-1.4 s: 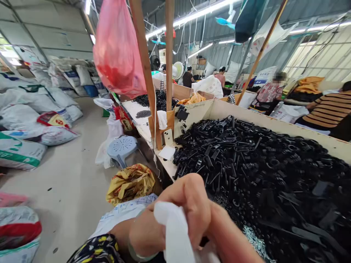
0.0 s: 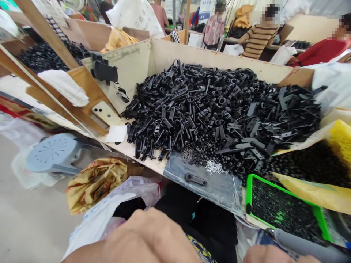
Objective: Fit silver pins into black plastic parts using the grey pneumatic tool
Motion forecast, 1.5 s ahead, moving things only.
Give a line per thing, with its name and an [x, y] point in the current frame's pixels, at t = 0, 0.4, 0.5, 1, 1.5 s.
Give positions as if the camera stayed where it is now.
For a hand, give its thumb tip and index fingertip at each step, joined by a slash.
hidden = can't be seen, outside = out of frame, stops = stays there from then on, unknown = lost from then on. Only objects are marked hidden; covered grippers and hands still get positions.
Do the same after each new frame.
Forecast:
crumpled white tissue: hidden hidden hidden [199, 226] [191, 189]

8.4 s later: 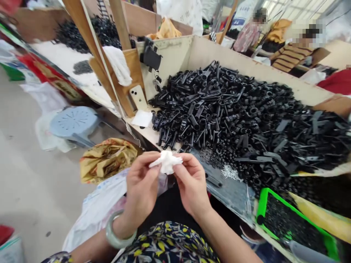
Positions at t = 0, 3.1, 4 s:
crumpled white tissue: [166, 161] [198, 174] [195, 205]
left hand: [161, 165]/[157, 161] [211, 195]/[207, 184] [206, 213]/[199, 196]
right hand: [173, 166]/[175, 162] outside [194, 220]/[202, 194]

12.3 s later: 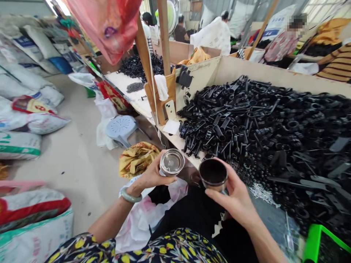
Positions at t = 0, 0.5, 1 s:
steel thermos bottle: [171, 164] [174, 158] [175, 155]
thermos lid cup: [213, 175] [198, 175] [201, 174]
left hand: [177, 177]/[176, 156] [173, 160]/[175, 146] [169, 154]/[176, 142]
right hand: [206, 186]/[215, 158] [191, 189]/[200, 161] [192, 189]/[204, 159]

